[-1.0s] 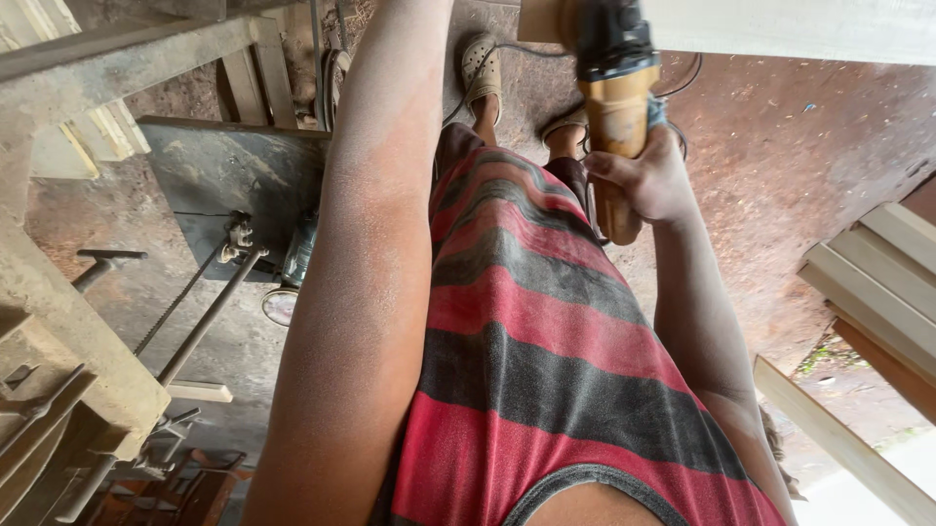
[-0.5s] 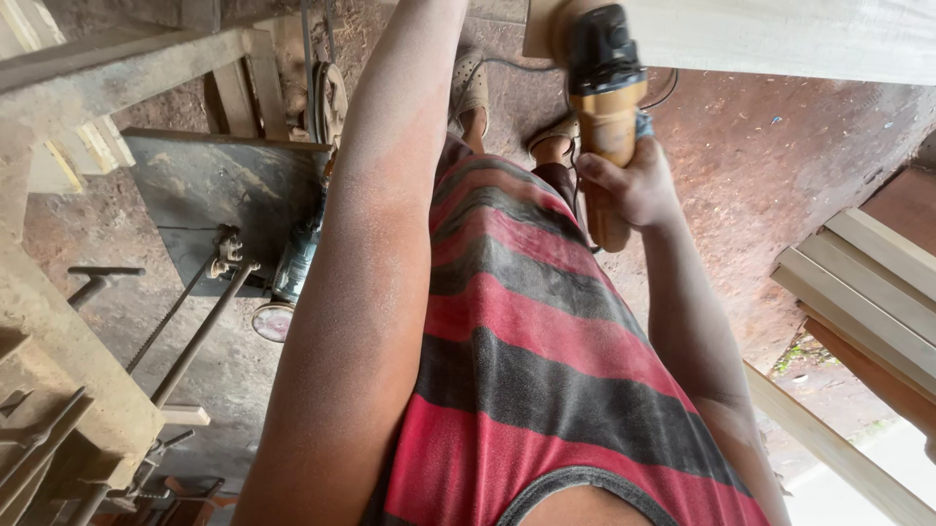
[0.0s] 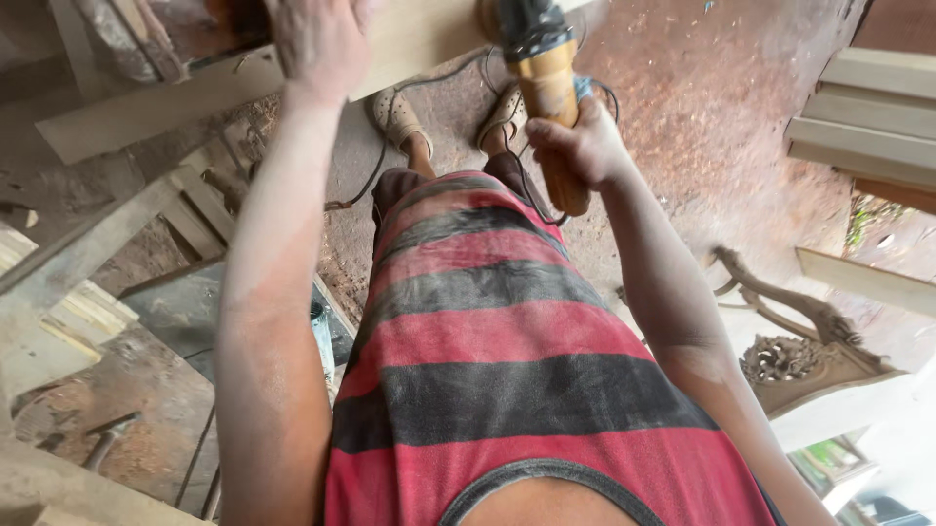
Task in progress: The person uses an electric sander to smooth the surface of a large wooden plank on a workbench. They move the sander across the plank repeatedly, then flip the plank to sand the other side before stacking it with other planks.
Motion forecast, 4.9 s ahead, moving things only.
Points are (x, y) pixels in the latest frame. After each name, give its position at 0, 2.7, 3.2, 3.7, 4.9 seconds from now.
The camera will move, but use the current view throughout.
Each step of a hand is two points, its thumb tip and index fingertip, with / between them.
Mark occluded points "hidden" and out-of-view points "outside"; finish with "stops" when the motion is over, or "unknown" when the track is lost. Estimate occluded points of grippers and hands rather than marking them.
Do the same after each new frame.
yellow and black electric sander: (547, 80) (491, 80) (445, 85) (564, 38) outside
right hand: (529, 127)/(537, 110) (485, 126)/(487, 107) (449, 134)/(455, 120) (560, 90)/(565, 79) outside

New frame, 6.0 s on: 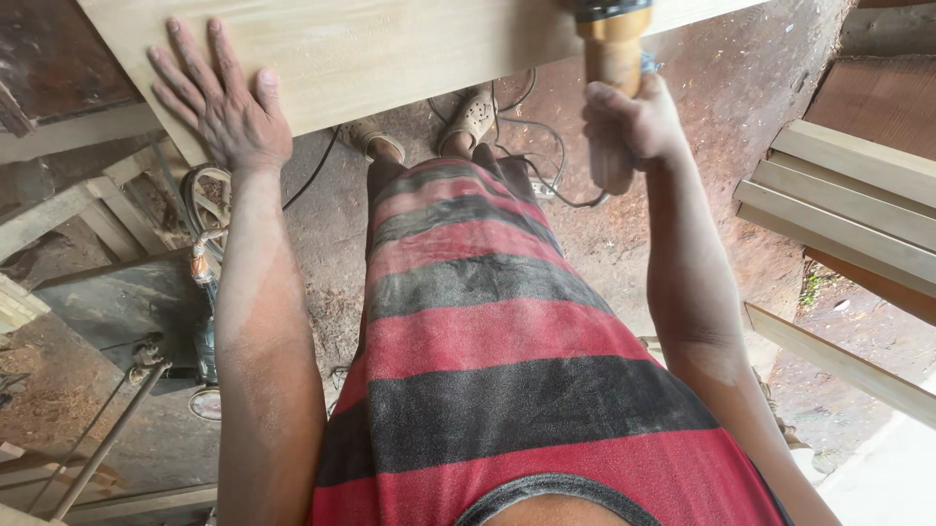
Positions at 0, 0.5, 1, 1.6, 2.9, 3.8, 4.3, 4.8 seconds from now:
yellow and black electric sander: (613, 58) (650, 36) (308, 112) (278, 112) (517, 68) (671, 42) (551, 18) (508, 0)
right hand: (594, 87)/(599, 74) (624, 58)/(613, 58) (316, 158)/(325, 136) (282, 153)/(297, 140) (493, 86)/(498, 92) (659, 40)/(658, 42) (542, 54)/(545, 47) (496, 41)/(493, 34)

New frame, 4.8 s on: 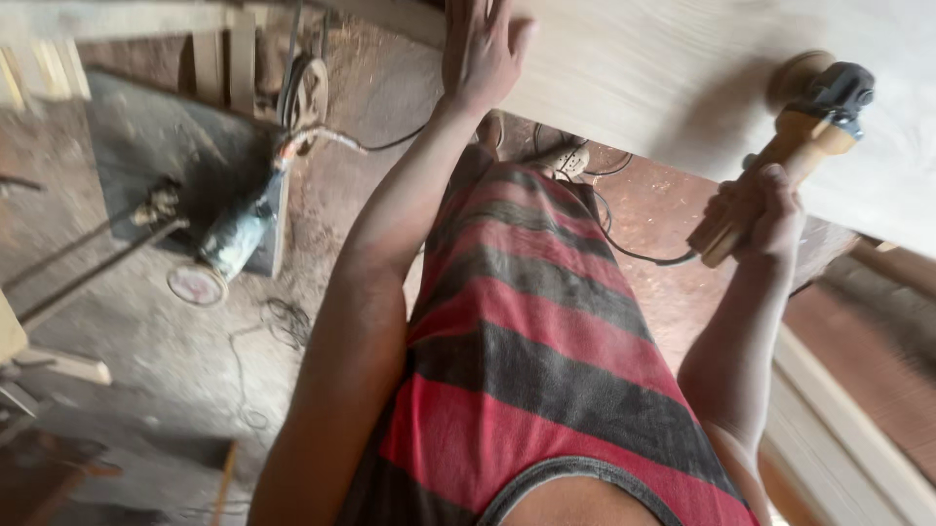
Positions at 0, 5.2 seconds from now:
yellow and black electric sander: (791, 153) outside
left hand: (523, 29)/outside (501, 25)/outside
right hand: (763, 174)/(749, 162) outside

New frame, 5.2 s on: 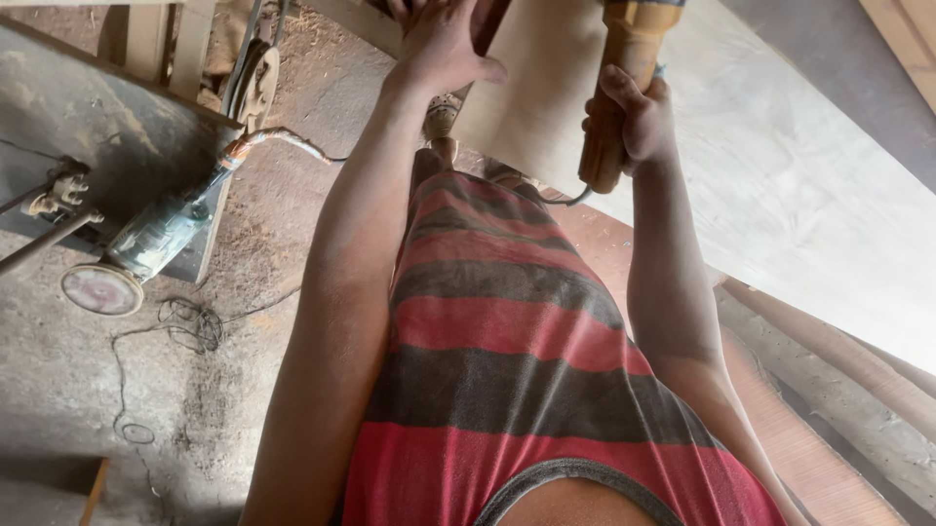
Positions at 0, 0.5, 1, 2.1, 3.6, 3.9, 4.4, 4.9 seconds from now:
yellow and black electric sander: (632, 53) (738, 141) (792, 174) (698, 88) (705, 150) (758, 192) (733, 200) (721, 218)
right hand: (610, 72)/(610, 73) (719, 151)/(713, 148) (779, 184)/(750, 184) (677, 101)/(669, 108) (685, 165)/(683, 161) (742, 196)/(731, 197) (705, 211)/(701, 206) (708, 221)/(704, 219)

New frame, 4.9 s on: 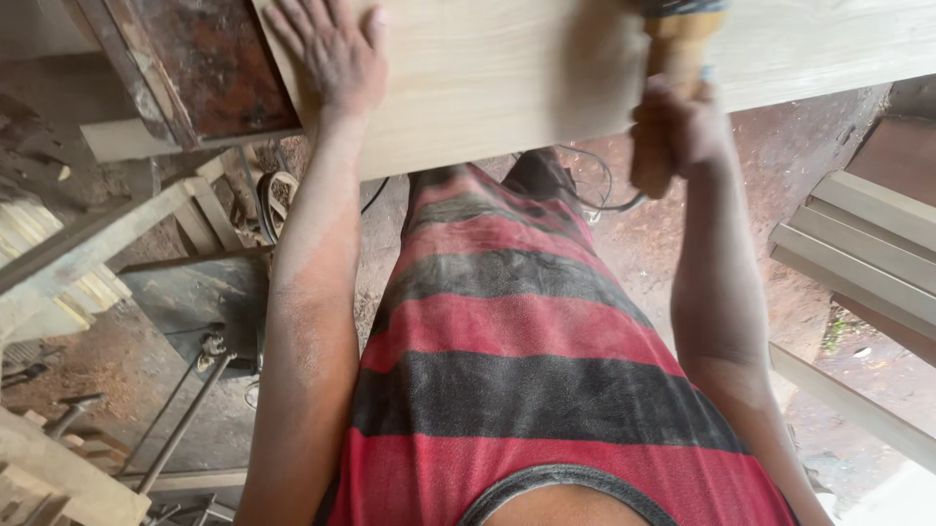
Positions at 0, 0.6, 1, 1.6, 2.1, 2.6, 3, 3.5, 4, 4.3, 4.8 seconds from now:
yellow and black electric sander: (674, 61) (529, 88) (669, 78) (515, 85) (594, 58) (383, 66) (547, 52) (745, 1) outside outside outside
left hand: (378, 1)/outside (368, 39)/(305, 4) (393, 109)/(335, 67) (364, 123)/(297, 89) (370, 140)/(321, 102) (376, 170)/(328, 128) (447, 104)/(391, 40) outside outside outside outside
right hand: (656, 77)/(660, 74) (524, 118)/(529, 99) (653, 98)/(654, 91) (507, 118)/(513, 112) (579, 85)/(576, 79) (375, 93)/(391, 96) (534, 79)/(541, 78) (728, 27)/(724, 35) (639, 5)/outside outside outside

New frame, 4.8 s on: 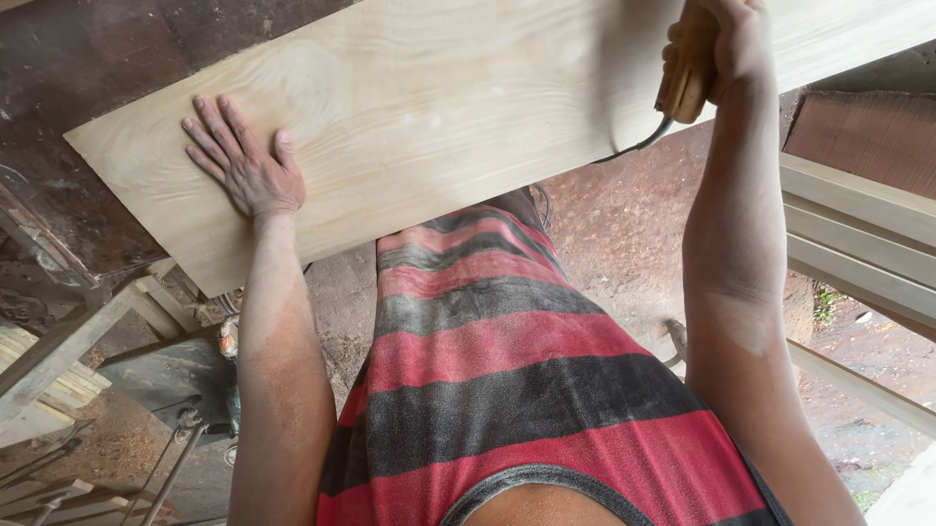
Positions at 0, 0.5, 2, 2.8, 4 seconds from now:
yellow and black electric sander: (696, 29) (509, 91) (635, 92) (478, 194) (483, 245)
left hand: (285, 124)/(218, 96) (284, 124)/(219, 95) (285, 122)/(221, 94) (265, 163)/(205, 134) (271, 185)/(217, 153)
right hand: outside/(693, 4) (499, 121)/(507, 93) (622, 105)/(628, 97) (464, 220)/(478, 196) (475, 267)/(486, 244)

